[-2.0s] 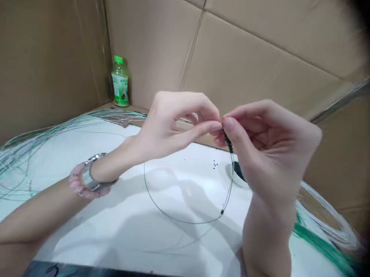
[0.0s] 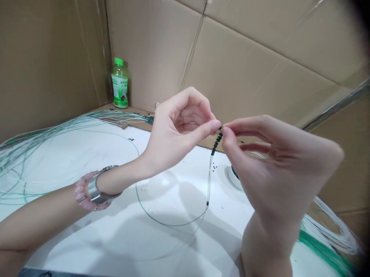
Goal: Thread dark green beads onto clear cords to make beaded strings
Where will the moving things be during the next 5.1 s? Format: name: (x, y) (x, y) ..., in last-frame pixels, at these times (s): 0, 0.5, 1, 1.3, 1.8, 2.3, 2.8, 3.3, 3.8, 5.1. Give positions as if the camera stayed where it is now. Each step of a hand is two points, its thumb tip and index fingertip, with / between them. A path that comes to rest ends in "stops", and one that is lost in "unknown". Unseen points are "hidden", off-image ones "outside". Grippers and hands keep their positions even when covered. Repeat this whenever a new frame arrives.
thin cords strung with dark green beads: (208, 203) (214, 219) (214, 219) (212, 214) (204, 202) (211, 215) (206, 203) (208, 211) (207, 214) (207, 223)
left hand: (221, 123)/(211, 120) (225, 125)/(225, 127) (227, 130)/(228, 132) (227, 130)/(226, 131) (229, 129)/(226, 134) (229, 129)/(226, 133) (231, 126)/(225, 133) (224, 132)/(221, 136) (221, 134)/(219, 139) (219, 133)/(217, 142)
right hand: (228, 136)/(227, 136) (227, 131)/(231, 132) (229, 132)/(228, 134) (233, 131)/(228, 131) (228, 140)/(226, 138) (231, 131)/(231, 131) (228, 137)/(230, 134) (226, 142)/(227, 142) (224, 146)/(225, 145) unknown

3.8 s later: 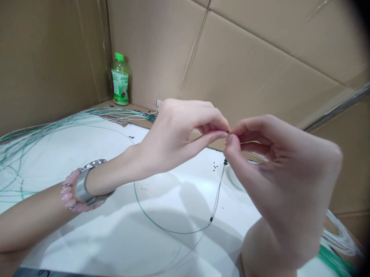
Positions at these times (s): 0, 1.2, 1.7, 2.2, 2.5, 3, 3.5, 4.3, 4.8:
thin cords strung with dark green beads: (211, 219) (212, 229) (203, 210) (207, 214) (206, 214) (205, 209) (209, 210) (212, 211) (215, 206)
left hand: (228, 133)/(225, 137) (225, 132)/(223, 141) (229, 132)/(225, 137) (229, 130)/(222, 139) (225, 130)/(223, 136) (225, 128)/(223, 131) (232, 133)/(219, 136) (220, 121)/(212, 126) (217, 119)/(206, 123)

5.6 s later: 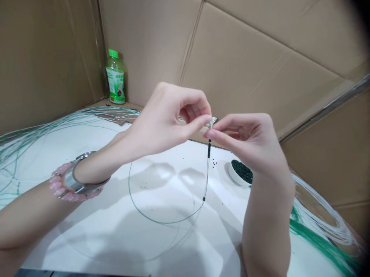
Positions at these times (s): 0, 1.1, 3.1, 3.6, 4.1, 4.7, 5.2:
thin cords strung with dark green beads: (204, 199) (209, 197) (292, 201) (295, 200) hidden (259, 206) (256, 202)
small dark green bead: hidden hidden hidden (242, 114) (259, 117) (252, 120) hidden
right hand: (206, 136)/(209, 140) (212, 133)/(216, 140) (320, 101)/(335, 119) (315, 104)/(320, 112) (257, 136)/(270, 137) (248, 140)/(260, 134) (246, 132)/(254, 128)

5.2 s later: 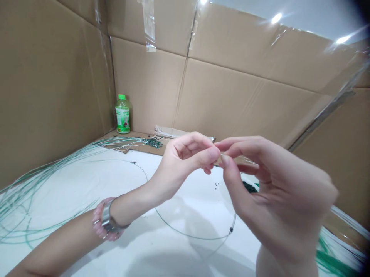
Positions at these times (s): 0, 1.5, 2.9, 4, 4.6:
thin cords strung with dark green beads: (231, 229) (221, 225) (222, 226) (219, 224) (216, 218)
left hand: (219, 151)/(219, 155) (211, 147)/(212, 152) (214, 153)/(215, 161) (214, 149)/(215, 160) (211, 142)/(212, 159)
right hand: (222, 164)/(223, 164) (216, 164)/(217, 161) (221, 167)/(220, 167) (223, 163)/(219, 163) (222, 152)/(223, 159)

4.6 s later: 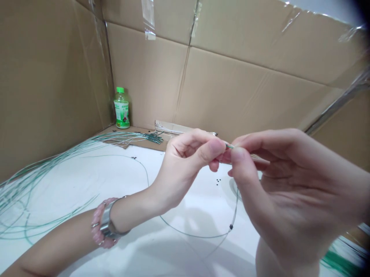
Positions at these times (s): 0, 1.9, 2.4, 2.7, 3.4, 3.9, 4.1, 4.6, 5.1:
thin cords strung with dark green beads: (231, 226) (224, 229) (225, 231) (226, 233) (228, 246) (227, 237) (225, 239) (234, 229) (235, 229)
left hand: (224, 138)/(223, 157) (221, 142)/(220, 154) (227, 145)/(224, 156) (227, 149)/(219, 155) (230, 150)/(220, 156) (227, 157)/(220, 159) (224, 153)/(225, 158) (237, 144)/(226, 150) (235, 140)/(234, 147)
right hand: (234, 150)/(238, 158) (223, 155)/(223, 161) (231, 154)/(223, 165) (233, 155)/(224, 164) (233, 157)/(233, 158) (226, 163)/(234, 150) (223, 162)/(232, 151) (234, 150)/(237, 157) (235, 145)/(238, 152)

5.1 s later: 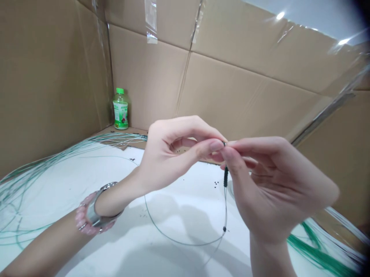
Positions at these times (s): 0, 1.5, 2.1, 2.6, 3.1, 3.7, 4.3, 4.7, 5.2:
thin cords strung with dark green beads: (224, 229) (217, 224) (216, 223) (219, 229) (214, 218) (213, 217) (209, 217) (216, 225) (214, 224)
left hand: (226, 144)/(225, 151) (227, 151)/(219, 150) (220, 144)/(214, 150) (218, 146)/(214, 153) (220, 143)/(217, 152) (225, 147)/(218, 152) (222, 152)/(218, 157) (226, 148)/(218, 154) (227, 142)/(220, 151)
right hand: (227, 149)/(229, 156) (226, 153)/(219, 155) (233, 150)/(225, 164) (233, 153)/(223, 159) (230, 153)/(233, 152) (229, 154)/(232, 154) (225, 163)/(228, 158) (236, 156)/(232, 161) (233, 151)/(230, 157)

